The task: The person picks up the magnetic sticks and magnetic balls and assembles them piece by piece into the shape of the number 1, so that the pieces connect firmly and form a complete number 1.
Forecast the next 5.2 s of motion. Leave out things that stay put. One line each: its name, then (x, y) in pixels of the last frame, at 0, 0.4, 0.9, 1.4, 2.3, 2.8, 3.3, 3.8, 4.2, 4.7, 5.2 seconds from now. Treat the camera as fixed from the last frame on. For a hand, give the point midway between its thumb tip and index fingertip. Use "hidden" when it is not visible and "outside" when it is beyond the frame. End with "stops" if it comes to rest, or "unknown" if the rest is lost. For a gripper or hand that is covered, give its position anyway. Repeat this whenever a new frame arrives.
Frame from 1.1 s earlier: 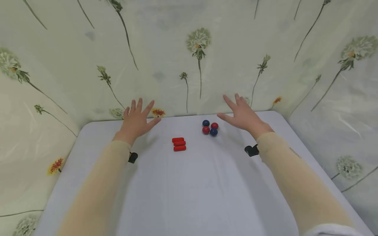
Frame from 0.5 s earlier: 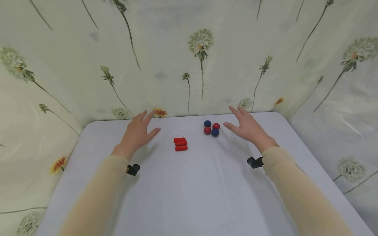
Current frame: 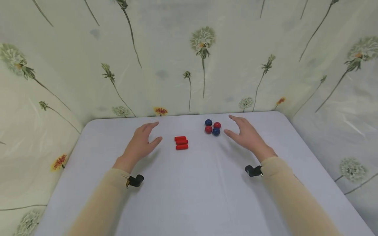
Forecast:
blue magnetic ball: (216, 132) (216, 132) (216, 132) (216, 132) (215, 133) (214, 135) (214, 135) (213, 135) (213, 135) (213, 136) (211, 137)
left hand: (168, 130) (174, 137) (179, 143) (178, 147) (180, 147) (182, 147) (182, 147) (183, 147) (184, 146) (186, 147) (187, 150)
right hand: (233, 123) (230, 126) (227, 128) (223, 129) (222, 131) (220, 132) (219, 134) stops

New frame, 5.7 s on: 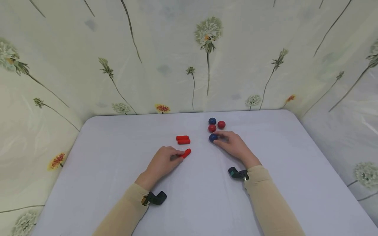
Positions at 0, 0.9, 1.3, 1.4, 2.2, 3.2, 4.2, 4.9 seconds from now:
blue magnetic ball: (213, 138) (211, 139) (209, 140) (208, 141) (203, 143) (198, 149) stops
red magnetic stick: (186, 153) (188, 155) (189, 157) (189, 157) (191, 158) (192, 159) stops
left hand: (191, 155) (193, 157) (194, 159) (194, 160) (196, 161) stops
right hand: (220, 137) (219, 138) (216, 139) (215, 140) (211, 142) (207, 148) stops

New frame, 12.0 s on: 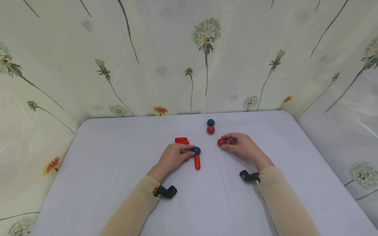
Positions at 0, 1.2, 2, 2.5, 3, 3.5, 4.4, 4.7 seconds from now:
red magnetic ball: (221, 142) (219, 153) (217, 158) (213, 163) (210, 167) (206, 171) (203, 173) (203, 173)
right hand: (228, 142) (226, 153) (224, 158) (221, 162) (217, 166) (214, 171) (210, 173) (210, 173)

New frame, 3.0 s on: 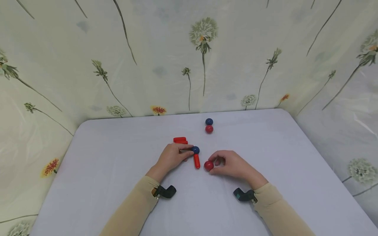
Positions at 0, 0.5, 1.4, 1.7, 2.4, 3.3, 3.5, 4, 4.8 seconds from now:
red magnetic ball: (209, 166) (205, 171) (202, 173) (201, 172) (200, 172) stops
left hand: (200, 149) (200, 149) (200, 149) (200, 149) (200, 148) (200, 148) (200, 148) (200, 148) (194, 145)
right hand: (215, 165) (212, 170) (209, 172) (209, 172) stops

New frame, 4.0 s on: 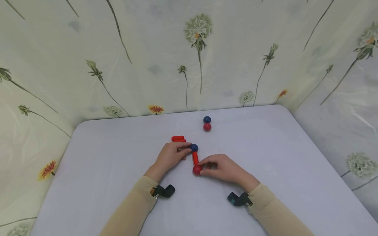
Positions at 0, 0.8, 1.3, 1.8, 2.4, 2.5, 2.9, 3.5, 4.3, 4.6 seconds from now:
red magnetic stick: (181, 141) (181, 141) (181, 141) (181, 142) (181, 143) (181, 143) (181, 143) (176, 149) (175, 161) (176, 164)
left hand: (198, 147) (192, 143) (187, 140) (186, 141) (186, 142) (186, 142) (186, 142) (182, 150) (181, 161) (183, 165)

